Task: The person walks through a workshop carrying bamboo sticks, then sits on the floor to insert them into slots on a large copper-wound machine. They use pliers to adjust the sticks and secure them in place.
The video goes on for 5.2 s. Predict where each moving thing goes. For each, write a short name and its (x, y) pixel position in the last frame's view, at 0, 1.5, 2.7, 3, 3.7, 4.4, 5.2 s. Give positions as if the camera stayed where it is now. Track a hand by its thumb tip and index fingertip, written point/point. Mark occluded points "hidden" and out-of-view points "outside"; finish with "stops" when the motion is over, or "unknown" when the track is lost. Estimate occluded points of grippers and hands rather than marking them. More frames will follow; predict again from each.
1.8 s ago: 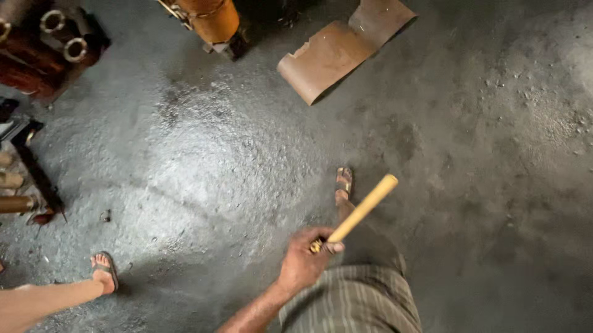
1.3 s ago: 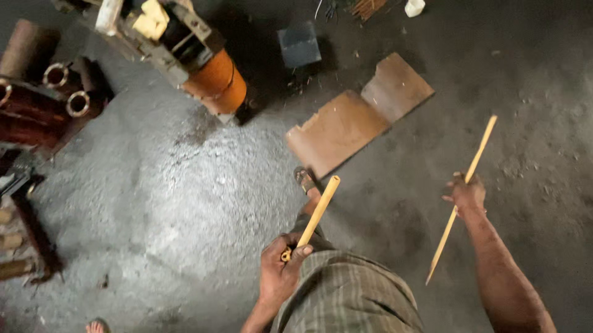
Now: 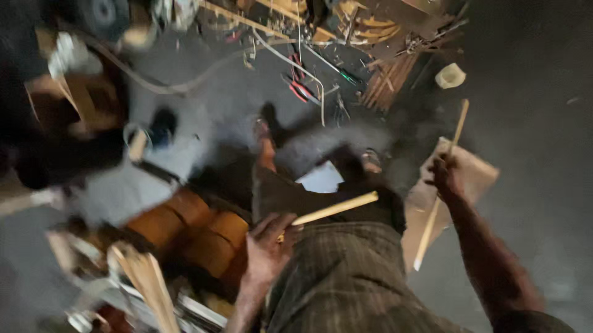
long thin yellow stick with white tip: (441, 185) (278, 149) (320, 111) (347, 131) (291, 135) (245, 106) (223, 119)
medium-length hollow yellow stick: (332, 210) (235, 132) (295, 79) (313, 106) (246, 132) (210, 110) (212, 89)
short hollow yellow stick: hidden (207, 123) (264, 61) hidden hidden (183, 91) hidden
left hand: (291, 226)/(290, 216) (219, 131)/(221, 129) (273, 71)/(280, 67) (291, 91)/(296, 89) (232, 113)/(240, 112) (191, 102)/(197, 100) (195, 88)/(196, 85)
right hand: (440, 151)/(440, 148) (284, 140)/(280, 140) (305, 103)/(307, 102) (327, 122)/(330, 120) (264, 130)/(266, 130) (247, 103)/(246, 103) (225, 115)/(224, 115)

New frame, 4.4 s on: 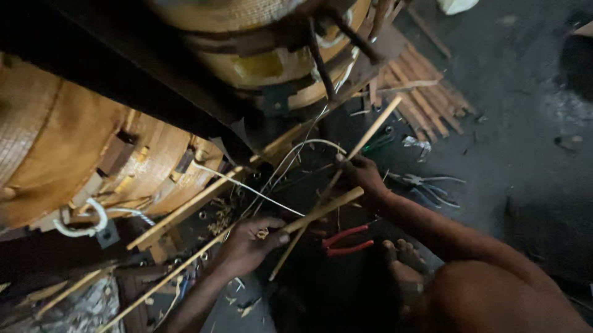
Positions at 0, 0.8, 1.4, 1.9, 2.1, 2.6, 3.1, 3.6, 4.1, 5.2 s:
long thin yellow stick with white tip: (334, 182) (328, 232) (309, 276) (306, 289) (307, 292) outside stops
medium-length hollow yellow stick: (320, 212) (277, 219) (265, 236) (260, 260) stops
short hollow yellow stick: (260, 235) hidden hidden (270, 325) (265, 332) hidden hidden hidden hidden hidden
short hollow yellow stick: (265, 232) hidden hidden (274, 324) (269, 332) hidden hidden hidden hidden hidden
long bent white wire: (315, 141) (315, 141) (315, 141) (315, 141) (307, 204) (308, 192) (285, 224) (281, 246) (286, 264) (280, 310)
left hand: (286, 236)/(287, 227) (261, 243)/(258, 239) (250, 257)/(243, 248) (289, 326)/(287, 309) outside/(285, 319) outside (275, 308)/(278, 294) outside/(283, 313) (289, 327)/(282, 301) outside
right hand: (341, 155)/(338, 163) (333, 210)/(331, 216) (316, 259)/(313, 263) (346, 267)/(339, 249) (365, 241)/(364, 227) (380, 238)/(379, 230) (396, 269)/(397, 264) (396, 292)/(393, 284) (365, 305)/(364, 294) outside

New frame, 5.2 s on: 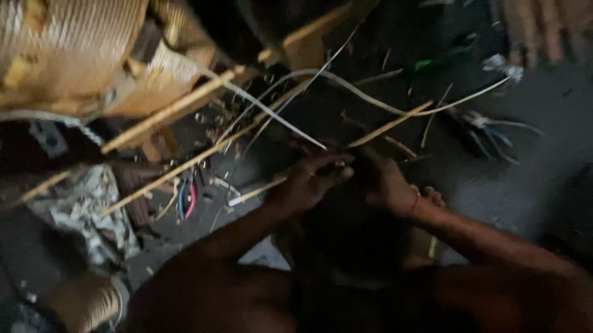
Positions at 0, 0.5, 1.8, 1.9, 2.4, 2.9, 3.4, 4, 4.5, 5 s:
short hollow yellow stick: hidden hidden (369, 163) (392, 142) (388, 12) outside outside (357, 17) (414, 25) (275, 119)
left hand: (346, 174)/(348, 159) (275, 182)/(271, 170) (378, 134)/(372, 119) (379, 125)/(383, 107) (381, 27)/outside (300, 63)/(291, 21) (283, 79)/(288, 60) (241, 125)/(239, 96) (243, 195)/(248, 184) (303, 171)/(302, 158)
right hand: (352, 185)/(348, 153) (386, 135)/(393, 137) (363, 148)/(367, 120) (380, 135)/(382, 109) (374, 62)/(374, 44) outside outside (367, 7)/(365, 15) (406, 44)/(401, 46) (284, 120)/(279, 109)

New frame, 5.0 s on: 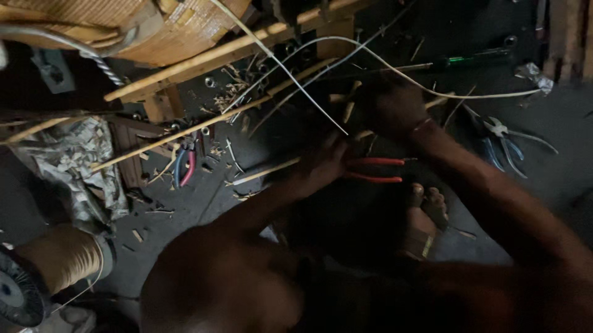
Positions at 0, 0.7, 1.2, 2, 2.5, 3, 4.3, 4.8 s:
medium-length hollow yellow stick: (302, 76) (328, 128) (345, 171) (387, 98) outside outside outside outside
short hollow yellow stick: (345, 98) (337, 108) stops
left hand: (346, 157)/(347, 143) (299, 146)/(301, 137) (324, 170)/(333, 158) (344, 147)/(346, 128) (361, 83)/(362, 66) (364, 77)/(354, 54) (408, 24)/(411, 7) (416, 8)/(416, 4)
right hand: (357, 101)/(354, 88) (357, 129)/(360, 115) (369, 192)/(375, 174) (487, 82)/(485, 59) outside outside outside outside

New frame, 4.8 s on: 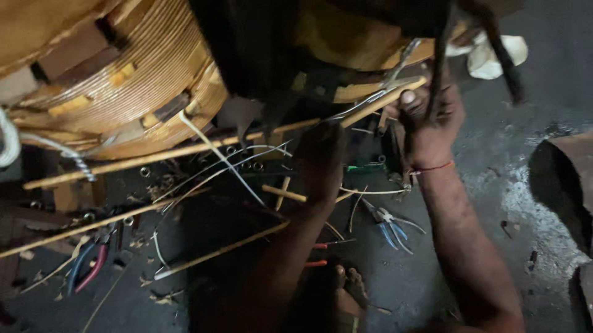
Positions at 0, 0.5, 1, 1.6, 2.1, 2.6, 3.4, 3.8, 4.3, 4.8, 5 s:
medium-length hollow yellow stick: (380, 104) (378, 102) (378, 106) (377, 110) (373, 114) (370, 109) (371, 134) (378, 162) (308, 221) (293, 228) (266, 224)
left hand: (338, 132)/(338, 130) (336, 128)/(335, 126) (337, 134)/(335, 135) (338, 140)/(334, 132) (336, 145)/(328, 137) (334, 139)/(327, 131) (334, 158)/(328, 159) (335, 184)/(326, 185) (289, 226)/(282, 220) (238, 246)/(242, 235) (220, 243)/(224, 237)
right hand: (406, 85)/(419, 71) (409, 85)/(416, 74) (411, 88)/(424, 79) (409, 91)/(419, 87) (403, 94)/(416, 85) (410, 87)/(417, 81) (401, 122)/(413, 107) (410, 154)/(421, 149) (379, 203)/(390, 199) (305, 285)/(298, 267) (308, 280)/(304, 258)

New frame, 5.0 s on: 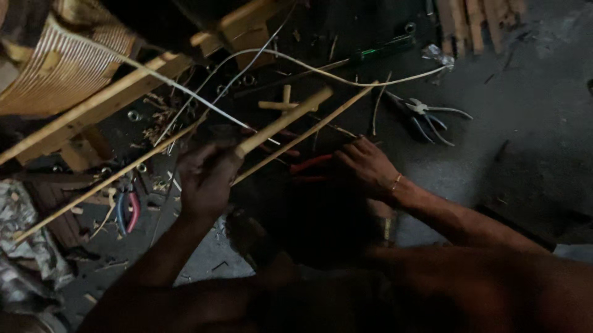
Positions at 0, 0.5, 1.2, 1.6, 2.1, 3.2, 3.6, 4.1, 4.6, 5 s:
medium-length hollow yellow stick: (283, 122) (303, 130) (325, 165) (337, 138) (338, 133) (344, 157) (364, 174) (355, 183) (318, 169) (318, 176)
cutting pliers with gray handles: (427, 112) (425, 121) (374, 184) (341, 190) (334, 192) (342, 197) (367, 210) (356, 211) (371, 142) hidden
left hand: (238, 151)/(241, 145) (260, 159)/(258, 148) (280, 173)/(288, 166) (299, 168)/(302, 161) (306, 165)/(306, 161) (315, 190)/(328, 170) (341, 214)/(359, 193) (340, 218)/(355, 197) (324, 192)/(334, 171) (329, 197)/(331, 181)
right hand: (344, 174)/(337, 153) (428, 133)/(431, 120) (375, 191)/(365, 177) (343, 203)/(344, 187) (340, 206)/(331, 176) (349, 206)/(350, 175) (374, 220)/(370, 200) (378, 216)/(367, 186) (378, 148)/(385, 132) (346, 139)/(346, 109)

